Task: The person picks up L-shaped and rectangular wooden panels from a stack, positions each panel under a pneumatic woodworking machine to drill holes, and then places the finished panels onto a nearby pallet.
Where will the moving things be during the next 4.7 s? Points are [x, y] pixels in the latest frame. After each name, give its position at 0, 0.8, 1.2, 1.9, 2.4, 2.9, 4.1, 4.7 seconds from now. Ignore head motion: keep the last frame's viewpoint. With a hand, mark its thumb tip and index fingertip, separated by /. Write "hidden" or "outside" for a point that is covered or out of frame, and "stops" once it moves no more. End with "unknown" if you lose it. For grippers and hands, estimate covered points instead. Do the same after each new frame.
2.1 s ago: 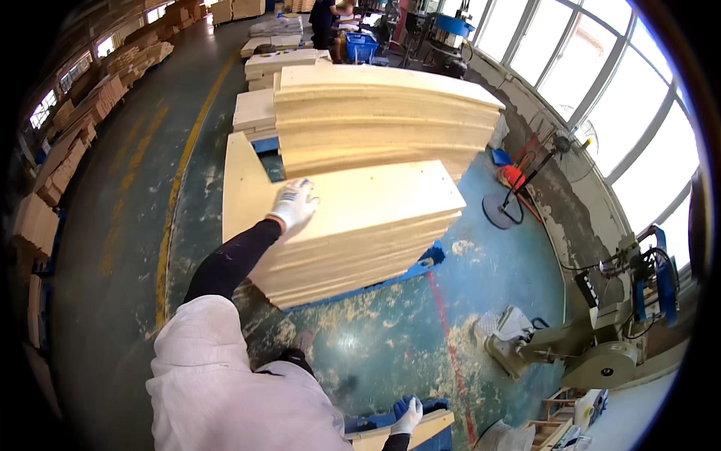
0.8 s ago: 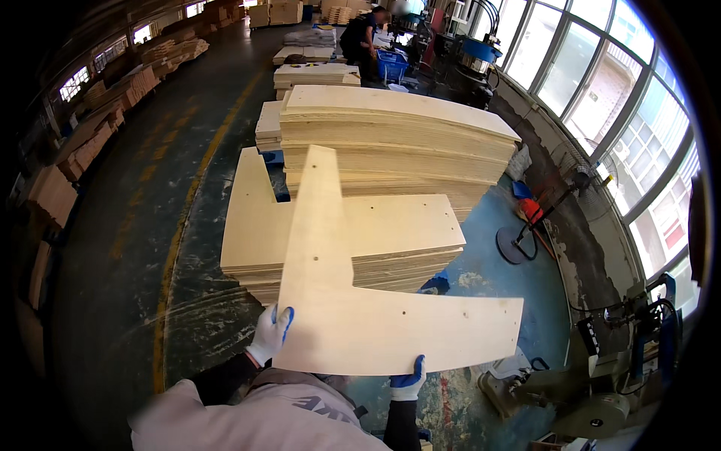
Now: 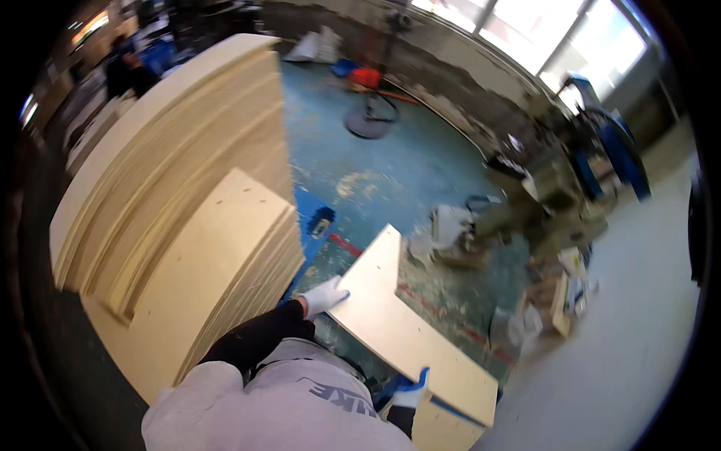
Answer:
L-shaped plywood panel: [394, 333] [456, 254] [475, 226] [454, 190] [448, 193] [455, 194] [455, 193] [470, 186]
left hand: [354, 293]/[350, 284] [432, 210]/[422, 214] [449, 191]/[444, 197] [454, 131]/[452, 123] [461, 136]/[465, 129] [474, 144]/[480, 139] [473, 146]/[478, 144] [479, 137]/[484, 137]
right hand: [429, 368]/[421, 357] [488, 293]/[483, 292] [514, 267]/[509, 269] [463, 260]/[460, 258] [445, 270]/[446, 268] [454, 269]/[454, 265] [454, 264]/[455, 261] [469, 249]/[470, 249]

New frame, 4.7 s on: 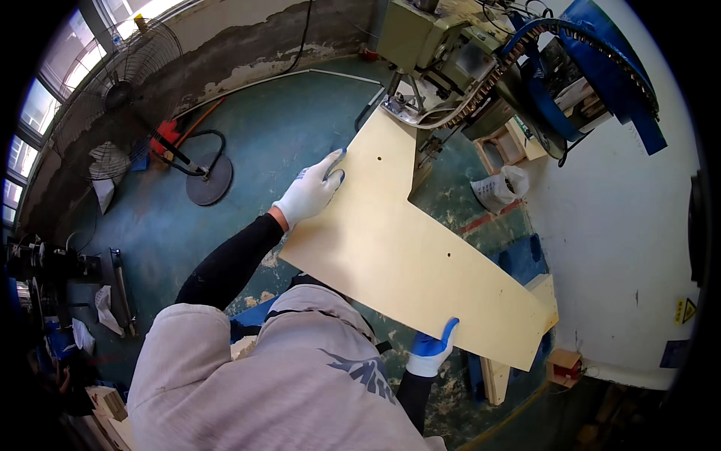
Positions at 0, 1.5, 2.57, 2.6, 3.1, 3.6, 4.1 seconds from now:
L-shaped plywood panel: [400, 257] [391, 202] [379, 194] [376, 196] [369, 196] [394, 185] [323, 126]
left hand: [341, 171]/[340, 152] [345, 132]/[349, 124] [317, 144]/[324, 127] [316, 145]/[323, 128] [319, 132]/[331, 123] [328, 151]/[340, 153] [263, 78]/[273, 85]
right hand: [459, 319]/[454, 300] [442, 277]/[437, 262] [419, 281]/[417, 265] [415, 281]/[413, 266] [408, 291]/[413, 277] [479, 263]/[477, 248] [371, 201]/[374, 192]

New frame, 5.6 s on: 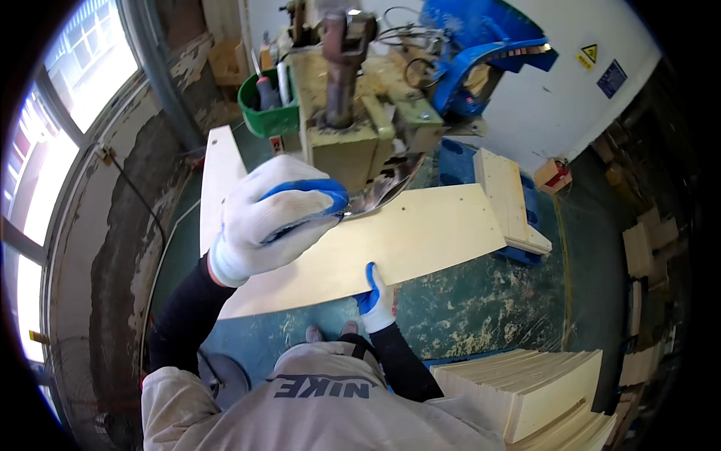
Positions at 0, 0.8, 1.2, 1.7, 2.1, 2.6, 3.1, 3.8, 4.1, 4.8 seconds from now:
L-shaped plywood panel: [344, 250] [305, 255] [305, 255] [307, 244] [310, 256] [307, 252] [304, 252] [233, 271] stops
left hand: [332, 217]/[333, 199] [216, 93]/[220, 61] [226, 277]/[210, 259] [232, 267]/[212, 247] [238, 284]/[218, 266] [234, 275]/[218, 257] [227, 273]/[211, 254] [161, 286]/[154, 271] [166, 278]/[160, 264] [165, 281]/[165, 272]
right hand: [375, 267]/[375, 255] [378, 268]/[372, 257] [386, 263]/[375, 254] [388, 255]/[376, 247] [390, 259]/[380, 251] [389, 262]/[378, 254] [456, 254]/[441, 240] [397, 272]/[385, 262] [397, 267]/[389, 258] [402, 261]/[398, 252]

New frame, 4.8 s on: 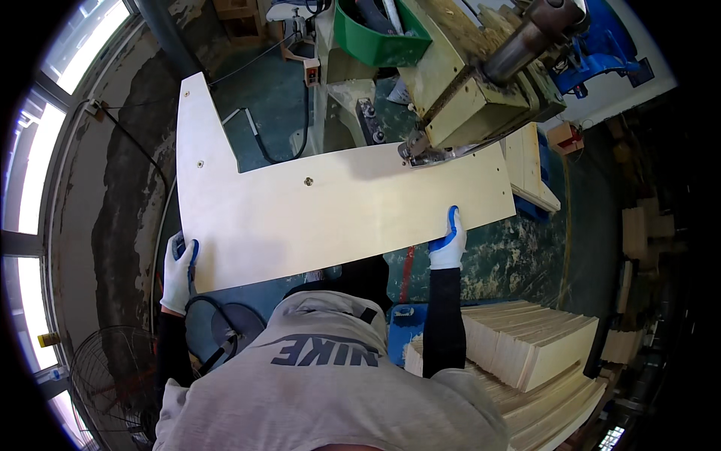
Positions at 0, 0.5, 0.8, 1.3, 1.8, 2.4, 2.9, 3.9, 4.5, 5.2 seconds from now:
L-shaped plywood panel: [287, 221] [286, 220] [286, 220] [235, 247] [236, 248] [236, 247] [236, 247] [217, 252] [214, 252] [212, 241]
left hand: [194, 243]/[191, 231] [202, 239]/[181, 218] [202, 236]/[183, 217] [135, 272]/[133, 267] [142, 274]/[137, 267] [143, 266]/[144, 266] [141, 269]/[141, 267] [128, 284]/[129, 283] [127, 286]/[128, 285] [125, 280]/[126, 278]
right hand: [458, 210]/[451, 200] [462, 211]/[454, 199] [494, 202]/[482, 190] [431, 215]/[420, 204] [432, 218]/[426, 208] [430, 221]/[427, 210] [438, 217]/[428, 206] [413, 209]/[406, 204] [402, 216]/[398, 215] [389, 191]/[383, 198]

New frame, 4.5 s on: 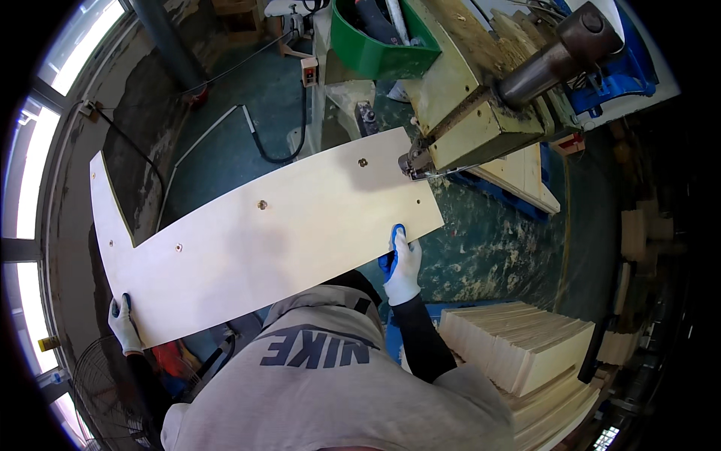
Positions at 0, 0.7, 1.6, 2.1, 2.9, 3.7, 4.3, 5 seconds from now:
L-shaped plywood panel: [208, 265] [208, 251] [197, 279] [355, 258] [528, 246] [511, 168] [483, 162] [483, 174]
left hand: [124, 295]/[125, 294] [122, 290]/[123, 286] [107, 302]/[111, 303] [297, 285]/[287, 297] [546, 216]/[541, 199] [542, 146]/[539, 148] [505, 139]/[501, 141] [503, 147]/[499, 148]
right hand: [400, 228]/[396, 227] [387, 202]/[381, 208] [393, 258]/[387, 247] [462, 270]/[476, 257] [582, 253]/[587, 248] [559, 191]/[558, 187] [543, 197]/[541, 197] [534, 175]/[539, 178]

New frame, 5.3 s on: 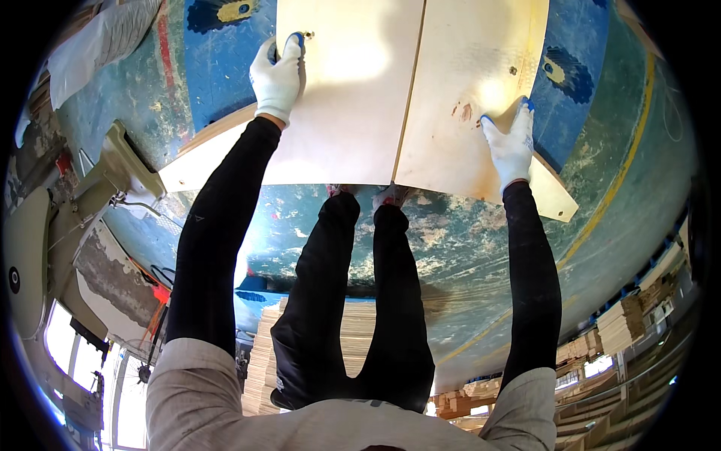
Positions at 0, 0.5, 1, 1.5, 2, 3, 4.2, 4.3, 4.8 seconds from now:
L-shaped plywood panel: [349, 73] [356, 61] [364, 47] [350, 83] stops
L-shaped plywood panel: [355, 424] [355, 424] [355, 424] [355, 424] [355, 424] [365, 421] [291, 434] [276, 432] [226, 435]
left hand: [298, 37]/[293, 38] [305, 55]/[284, 40] [318, 23]/[290, 11] [273, 259]/[267, 232] [286, 411]/[281, 398] [375, 430]/[375, 426] outside outside [237, 441]/[231, 433]
right hand: [484, 117]/[525, 101] [483, 125]/[523, 106] [491, 112]/[528, 94] [503, 221]/[507, 202] [254, 313]/[253, 294] [334, 426]/[337, 416] [247, 415]/[247, 403] [234, 406]/[237, 394] [233, 364]/[233, 341]

